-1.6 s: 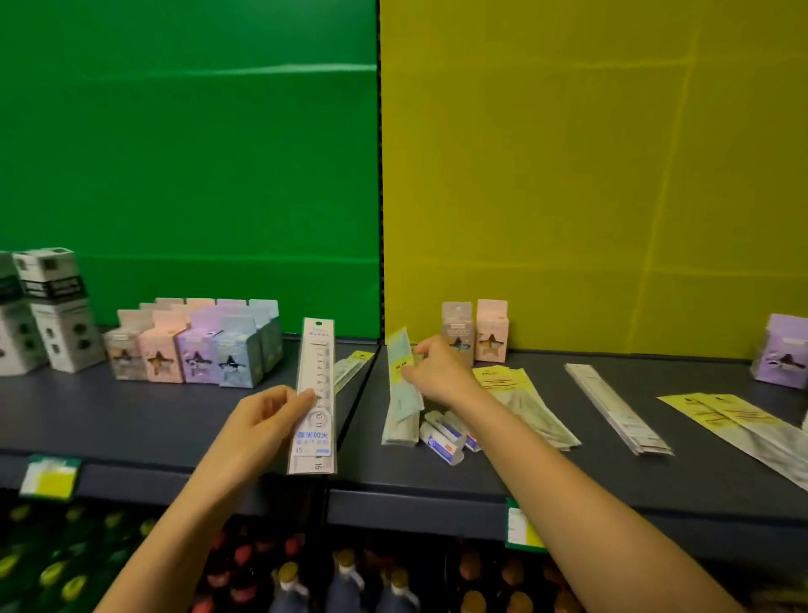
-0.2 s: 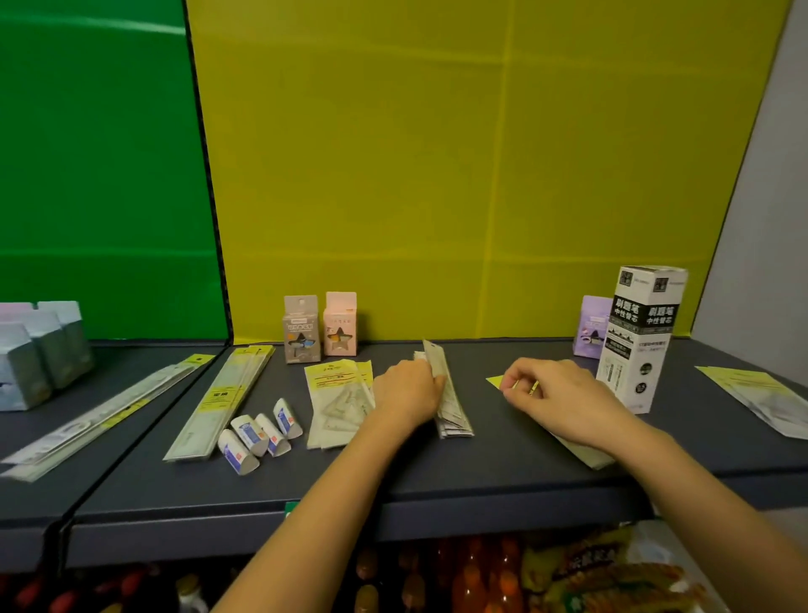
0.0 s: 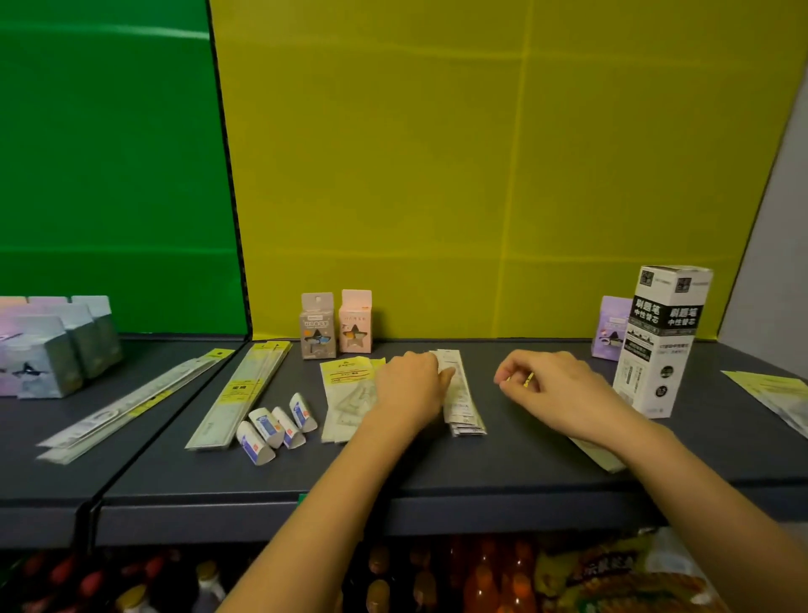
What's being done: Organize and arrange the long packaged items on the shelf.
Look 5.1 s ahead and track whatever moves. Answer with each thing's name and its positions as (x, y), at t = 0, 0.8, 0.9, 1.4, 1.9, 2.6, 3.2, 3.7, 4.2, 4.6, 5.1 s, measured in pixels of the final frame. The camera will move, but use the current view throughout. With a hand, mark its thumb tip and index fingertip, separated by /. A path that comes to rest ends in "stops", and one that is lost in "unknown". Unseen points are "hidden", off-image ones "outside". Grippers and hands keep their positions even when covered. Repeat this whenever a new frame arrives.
white packaged ruler: (458, 392) (435, 386) (435, 386) (435, 386) (435, 386) (435, 386) hidden hidden hidden hidden hidden
pair of white and blue erasers: (260, 436) (257, 439) (258, 444) (274, 443) (278, 439) outside outside outside outside outside outside
pair of white and blue erasers: (295, 420) (297, 419) (298, 417) (292, 412) (285, 400) (110, 365) outside outside outside outside outside
left hand: (450, 361)/(425, 365) (255, 458)/(275, 413) (266, 459)/(275, 420) (283, 456)/(274, 432) (285, 448)/(272, 425) outside outside outside outside outside outside
right hand: (497, 376)/(490, 382) (271, 418)/(287, 392) (274, 421)/(289, 391) (278, 420)/(300, 420) (278, 406)/(298, 419) (79, 366)/(118, 377) outside outside outside outside outside

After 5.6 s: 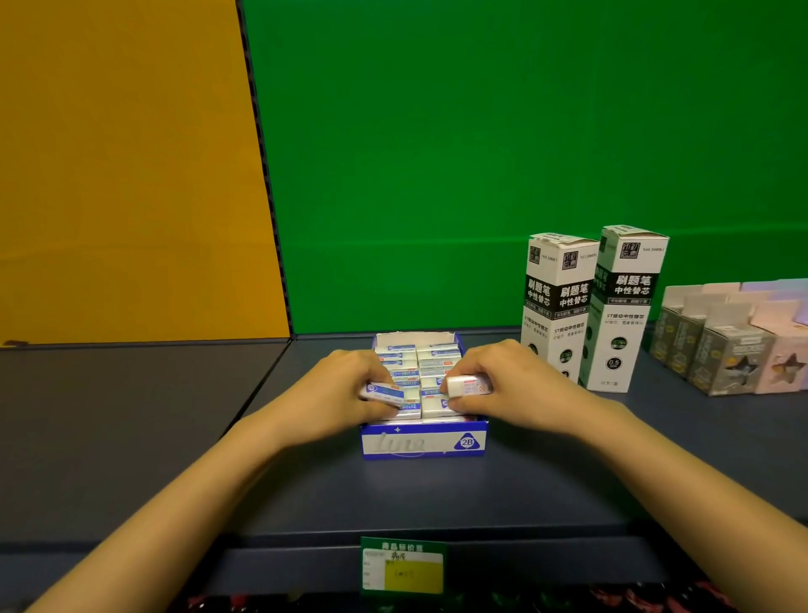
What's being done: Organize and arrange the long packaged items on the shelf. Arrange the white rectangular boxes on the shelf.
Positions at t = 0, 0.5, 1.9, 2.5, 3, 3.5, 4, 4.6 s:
pair of white and blue erasers: (384, 396) (394, 393) (409, 414) (406, 415) (394, 418) (394, 418) (394, 418) hidden
pair of white and blue erasers: (465, 389) (436, 394) (442, 413) (440, 412) (450, 413) hidden hidden hidden
tall white pen refill box: (557, 312) (557, 312) (557, 312) (557, 312) (557, 312) (548, 322) (583, 310) outside
tall white pen refill box: (622, 308) (622, 308) (622, 308) (622, 308) (622, 308) (617, 310) (664, 319) outside
left hand: (405, 404)/(402, 391) (394, 380)/(387, 394) (403, 411)/(403, 412) (401, 413)/(405, 410) (477, 363)/(466, 321) (582, 363)/(518, 304) (618, 347)/(581, 321) outside
right hand: (442, 402)/(434, 382) (434, 386)/(406, 373) (449, 415)/(435, 408) (448, 412)/(441, 403) (549, 361)/(537, 361) (612, 341)/(637, 280) (670, 339)/(661, 310) outside

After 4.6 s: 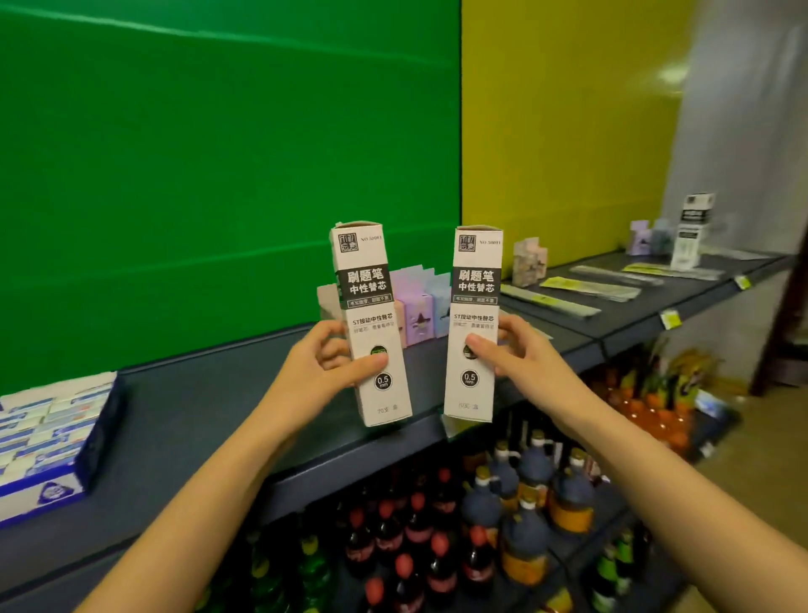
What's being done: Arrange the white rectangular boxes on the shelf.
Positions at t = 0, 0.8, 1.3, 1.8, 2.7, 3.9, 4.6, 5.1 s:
tall white pen refill box: (371, 324) (744, 292) (801, 252) (761, 224) (726, 229) (710, 238) stops
tall white pen refill box: (473, 324) outside outside outside (740, 220) stops
yellow-topped set square packets: (673, 270) (673, 270) (673, 270) (673, 270) (673, 270) (673, 272) (673, 267) (688, 256)
yellow-topped set square packets: (735, 254) (735, 254) (735, 254) (735, 254) (735, 254) (727, 254) (720, 242) (766, 210)
left hand: (381, 361)/(371, 330) (759, 318)/(727, 299) outside/(792, 256) (778, 239)/(748, 229) (745, 239)/(725, 228) (704, 266)/(667, 260) (706, 260)/(671, 249) (716, 253)/(709, 252)
right hand: (469, 337)/(471, 323) outside outside outside (733, 230)/(719, 219) (732, 253)/(721, 243) (732, 246)/(720, 231) (780, 212)/(766, 201)

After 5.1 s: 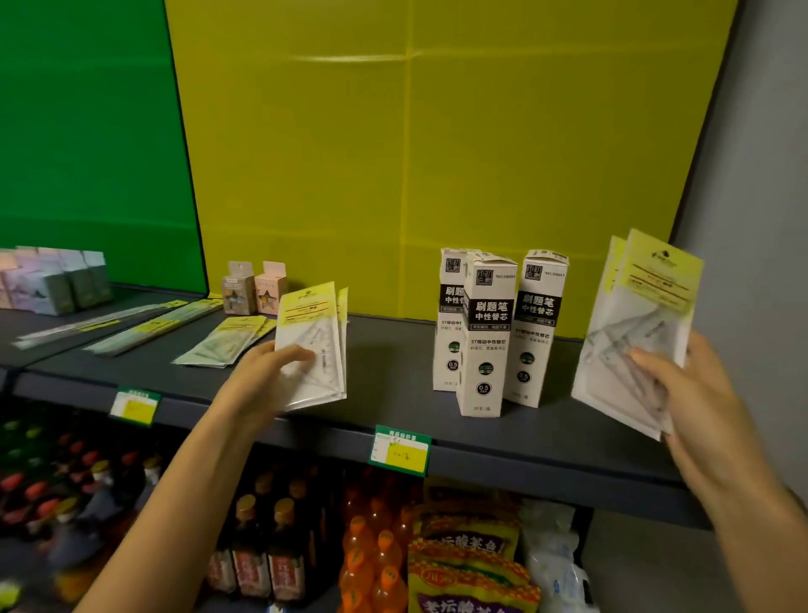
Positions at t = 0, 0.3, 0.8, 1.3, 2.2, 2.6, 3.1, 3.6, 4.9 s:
yellow-topped set square packets: (311, 346) (221, 352) (161, 352) (226, 338) (242, 352) (247, 351) (241, 349) (245, 339) (245, 339)
yellow-topped set square packets: (638, 334) (538, 318) (302, 335) (258, 315) (240, 345) (245, 344) (240, 342) (243, 334) (243, 334)
pile of yellow-topped set square packets: (225, 341) (225, 341) (225, 341) (228, 347) (234, 357) (241, 356) (239, 355) (247, 344) (247, 344)
taupe star-window box: (239, 288) (239, 288) (239, 288) (239, 288) (239, 288) (239, 288) (239, 288) (236, 289) (123, 276)
pink star-window box: (271, 288) (271, 288) (271, 288) (271, 288) (271, 288) (271, 288) (271, 288) (270, 289) (178, 273)
left hand: (317, 358)/(318, 352) (209, 367)/(218, 353) (120, 362)/(143, 345) (202, 334)/(208, 318) (208, 322)/(231, 323) (219, 308)/(236, 308) (197, 319)/(232, 325) (211, 290)/(203, 258) (98, 271)/(85, 249)
right hand: (627, 346)/(633, 310) (518, 338)/(545, 285) (287, 352)/(299, 314) (250, 324)/(250, 303) (212, 347)/(222, 333) (232, 314)/(238, 317) (230, 320)/(250, 321) (252, 288)/(285, 269) (153, 265)/(169, 249)

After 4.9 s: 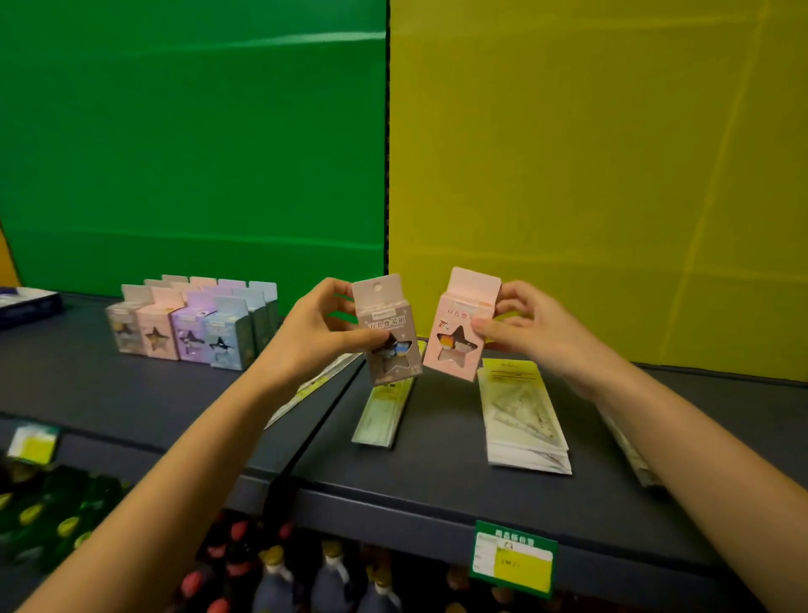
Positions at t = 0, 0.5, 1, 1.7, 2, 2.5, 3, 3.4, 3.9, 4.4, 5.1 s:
taupe star-window box: (388, 330) (135, 377) (67, 355) (98, 335) stops
pink star-window box: (461, 325) (239, 362) (150, 359) (139, 337) stops
white packaged ruler: (316, 379) (316, 379) (316, 379) (316, 379) (316, 379) (311, 382) (305, 385) (330, 368) (403, 368) (494, 376) (625, 375)
pale green ruler pack with yellow label: (307, 391) (307, 391) (307, 391) (307, 391) (307, 391) (307, 391) (307, 391) (304, 386) (329, 383) (361, 352) (388, 384)
left hand: (387, 330)/(369, 299) (105, 388)/(96, 352) (45, 359)/(30, 329) (76, 335)/(73, 307) (79, 331)/(81, 304) (36, 319)/(32, 298) (149, 386)/(158, 381) (280, 396)/(264, 373) (294, 399)/(283, 396) (317, 361)/(314, 376) (364, 386)/(352, 399)
right hand: (470, 320)/(475, 295) (226, 362)/(248, 330) (126, 355)/(155, 329) (124, 332)/(143, 307) (121, 331)/(149, 306) (166, 331)/(163, 324) (267, 382)/(313, 387) (309, 363)/(343, 370) (380, 369)/(404, 381) (499, 384)/(491, 401) (640, 385)/(628, 393)

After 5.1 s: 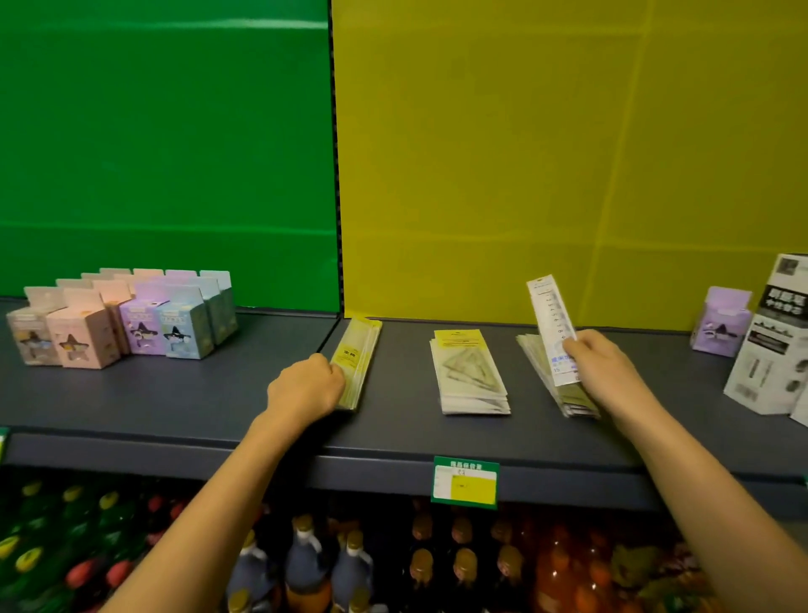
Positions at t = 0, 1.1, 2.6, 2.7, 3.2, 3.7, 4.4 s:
purple star-window box: (721, 321) (721, 321) hidden hidden (667, 309) (624, 385) outside
light blue star-window box: hidden hidden hidden outside outside outside (295, 403)
white packaged ruler: (554, 330) (563, 373) stops
left hand: (332, 358)/(321, 373) (618, 324)/(585, 326) (707, 304)/(725, 317) (706, 312)/(697, 301) (699, 331)/(666, 300) (703, 419)/(601, 368) outside/(5, 461)
right hand: (564, 335)/(556, 344) (781, 398)/(773, 416) (799, 326)/outside outside outside outside (270, 413)/(272, 364)

